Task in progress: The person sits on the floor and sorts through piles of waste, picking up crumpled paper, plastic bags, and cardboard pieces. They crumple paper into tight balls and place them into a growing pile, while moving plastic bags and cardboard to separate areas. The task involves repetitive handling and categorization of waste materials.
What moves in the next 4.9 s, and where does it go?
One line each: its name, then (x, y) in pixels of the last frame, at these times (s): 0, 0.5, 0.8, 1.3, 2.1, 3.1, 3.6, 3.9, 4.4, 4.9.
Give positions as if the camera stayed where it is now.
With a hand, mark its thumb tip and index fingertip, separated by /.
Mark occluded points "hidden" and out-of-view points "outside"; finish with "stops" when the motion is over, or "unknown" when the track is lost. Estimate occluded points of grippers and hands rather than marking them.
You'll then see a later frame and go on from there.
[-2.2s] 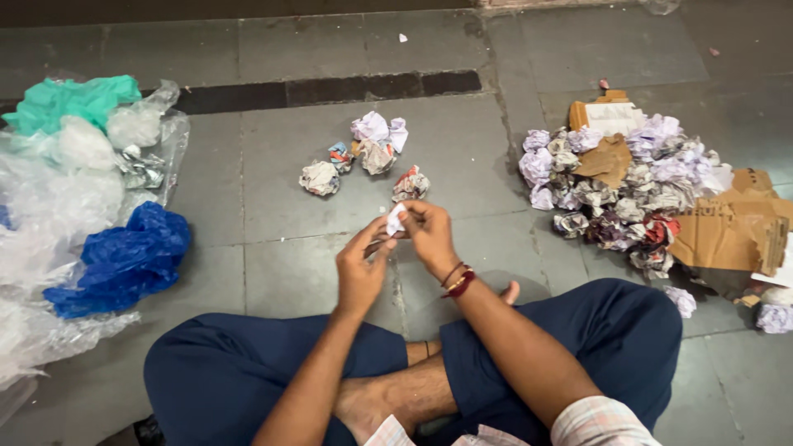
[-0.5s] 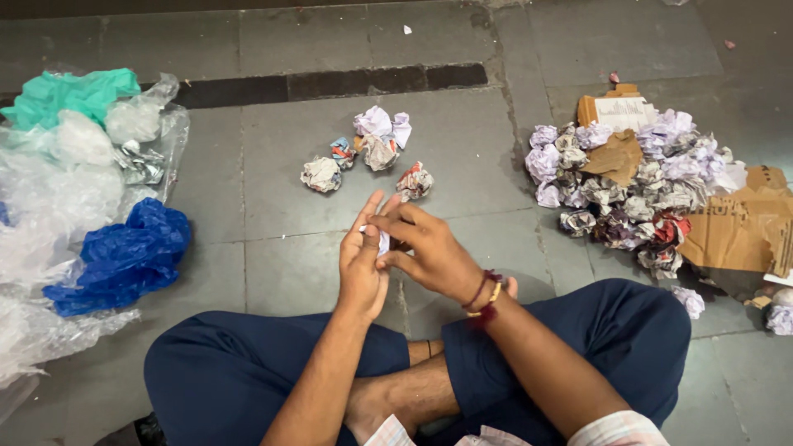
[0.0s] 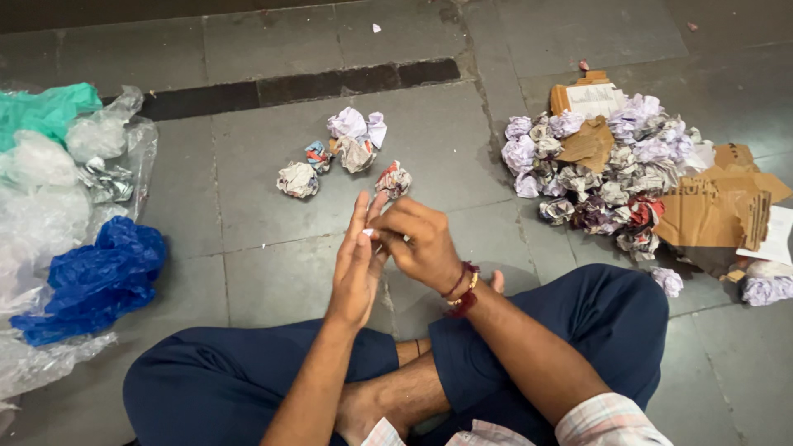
small white paper ball: (370, 233) (647, 106) (672, 134) (644, 133) hidden hidden hidden hidden hidden hidden
red-printed newspaper ball: (394, 181) (394, 181) (394, 181) (394, 181) (390, 185) (324, 253) (367, 240) (396, 232) (408, 247) (377, 244)
left hand: (362, 232)/(365, 194) (302, 219)/(302, 202) (295, 220)/(295, 209) (297, 220)/(297, 210) (326, 224)/(330, 214) (289, 231)/(316, 250) (311, 238)/(370, 207) (367, 243)/(401, 224) (424, 263)/(401, 211) (376, 237)/(382, 221)
right hand: (379, 230)/(376, 224) (632, 105)/(647, 88) (660, 132)/(667, 119) (646, 142)/(640, 121) (407, 198)/(399, 184) (363, 258)/(358, 249) (348, 277)/(338, 247) (396, 217)/(388, 216) (424, 196)/(388, 200) (398, 213)/(375, 190)

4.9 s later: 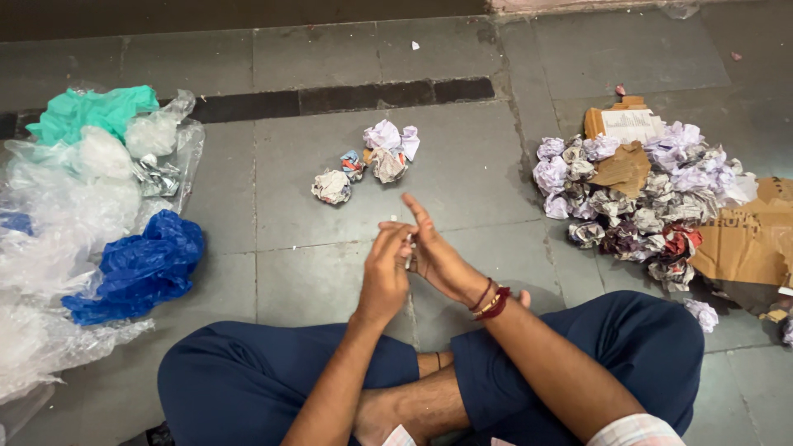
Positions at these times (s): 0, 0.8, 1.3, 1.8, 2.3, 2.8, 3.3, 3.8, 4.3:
red-printed newspaper ball: (409, 250) (392, 248) (474, 160) (563, 119) (560, 124) (557, 130) stops
lavender-white paper ball: (380, 135) (380, 135) (380, 135) (380, 135) (380, 135) (362, 146) (405, 175) (393, 243) (364, 259)
left hand: (408, 244)/(414, 229) (363, 235)/(371, 210) (305, 227)/(321, 216) (290, 227)/(312, 224) (291, 225)/(312, 224) (298, 229)/(319, 226) (307, 225)/(322, 220) (414, 271)/(390, 227) (384, 250)/(385, 247)
right hand: (430, 222)/(407, 198) (388, 264)/(378, 228) (467, 176)/(471, 147) (565, 126)/(560, 119) (541, 122)/(532, 108) (365, 162)/(368, 133) (408, 178)/(402, 169) (401, 254)/(391, 249) (380, 275)/(385, 270)

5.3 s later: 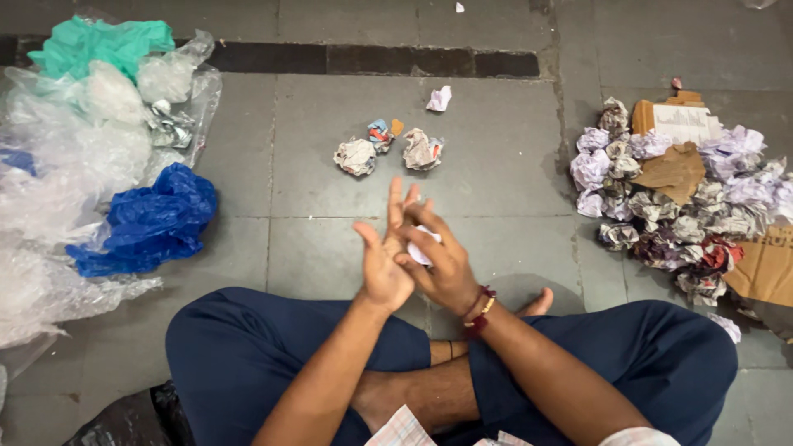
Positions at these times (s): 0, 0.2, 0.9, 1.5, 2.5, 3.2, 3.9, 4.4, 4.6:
lavender-white paper ball: (423, 245) (432, 232) (450, 233) (392, 217) (403, 231) (443, 201) (480, 173) (511, 166) (524, 163)
left hand: (348, 226)/(398, 180) (353, 223)/(396, 182) (460, 259)/(436, 196) (388, 203)/(400, 203) (375, 204)/(404, 183) (393, 211)/(406, 189) (381, 205)/(393, 193) stops
right hand: (399, 254)/(403, 225) (407, 241)/(404, 230) (461, 198)/(445, 237) (447, 206)/(412, 186) (394, 245)/(393, 201) (443, 204)/(440, 230) (467, 183)/(472, 159) (563, 144)/(554, 126) (573, 151)/(570, 135)

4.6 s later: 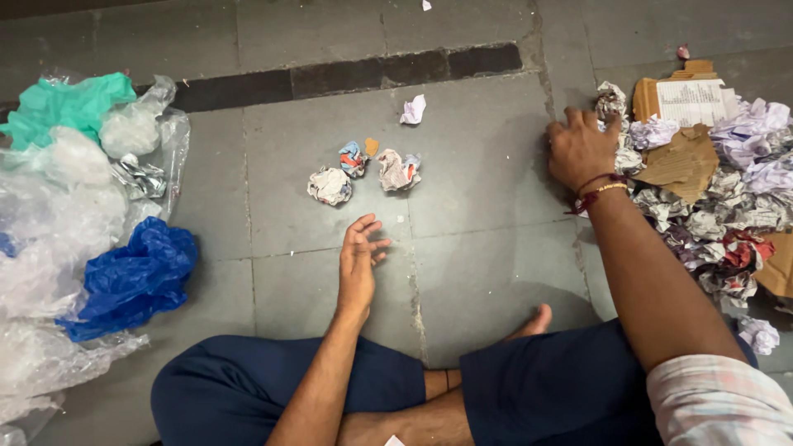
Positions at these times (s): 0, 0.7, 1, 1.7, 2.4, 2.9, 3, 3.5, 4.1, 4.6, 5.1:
lavender-white paper ball: (504, 170) (551, 151) stops
gray newspaper ball with orange and blue marks: (399, 171) (394, 176) (403, 187) (352, 247) (372, 274) (413, 253) (432, 238) (433, 247) (396, 263) (364, 263) (365, 251)
left hand: (359, 233)/(373, 218) (359, 233)/(372, 217) (357, 233)/(367, 216) (333, 229)/(345, 221) (336, 239)/(371, 241) (378, 260)/(417, 233) (392, 275)/(414, 229) (419, 287)/(405, 233) (404, 258)/(405, 241) (332, 234)/(362, 259) (339, 237)/(376, 219)
right hand: (561, 149)/(557, 132) (421, 214)/(395, 194) (432, 198)/(423, 178) (375, 298)/(356, 265) (363, 301)/(361, 256) (408, 251)/(401, 241) (421, 227)/(417, 224) (431, 212)/(437, 246) (427, 229)/(383, 221) (394, 243)/(379, 226) (356, 295)/(352, 248)

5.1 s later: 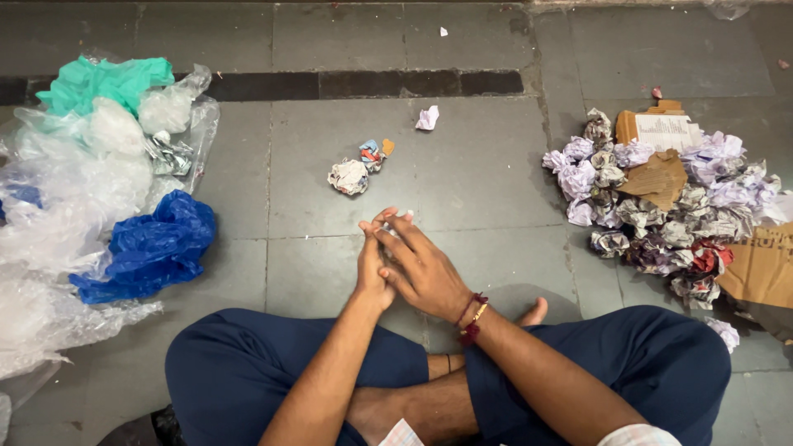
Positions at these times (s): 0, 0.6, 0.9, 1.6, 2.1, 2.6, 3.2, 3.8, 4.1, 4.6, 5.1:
gray newspaper ball with orange and blue marks: (385, 235) hidden hidden (432, 216) (462, 178) (708, 124) (695, 141) (636, 147) stops
left hand: (361, 221)/(394, 209) (397, 242)/(457, 254) (407, 240)/(441, 260) (380, 217)/(410, 221) (376, 216)/(404, 218) (384, 218)/(404, 217) (387, 219)/(407, 220) (386, 218)/(406, 218) (386, 219)/(406, 218) (386, 219)/(406, 218) (367, 204)/(354, 183)
right hand: (380, 272)/(378, 227) (422, 217)/(421, 223) (433, 209)/(431, 232) (436, 215)/(432, 191) (452, 186)/(458, 163) (684, 137)/(708, 112) (674, 145)/(702, 132) (642, 159)/(637, 138) (644, 160)/(640, 137) (653, 155)/(641, 129) (590, 169)/(575, 145)

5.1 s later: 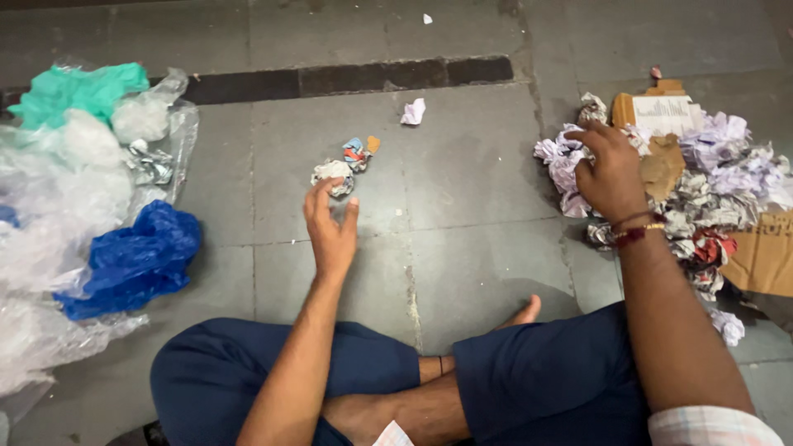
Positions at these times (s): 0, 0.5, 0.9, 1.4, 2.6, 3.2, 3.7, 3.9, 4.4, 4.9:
off-white newspaper ball: (332, 177) (339, 179) (365, 202) (406, 234) (396, 244) (360, 248) (360, 244) (385, 239) (448, 222) (437, 220)
left hand: (355, 203)/(340, 183) (350, 189)/(338, 164) (377, 205)/(356, 188) (395, 270)/(367, 209) (414, 247)/(391, 212) (394, 232)/(374, 250) (324, 220)/(357, 221) (343, 228)/(390, 205) (411, 259)/(450, 237) (457, 274)/(454, 229)
right hand: (585, 159)/(568, 135) (556, 187)/(541, 161) (440, 239)/(424, 212) (400, 254)/(393, 238) (439, 222)/(388, 207) (436, 225)/(388, 202) (391, 268)/(388, 208) (376, 281)/(369, 238) (445, 203)/(438, 219) (469, 188)/(421, 205)

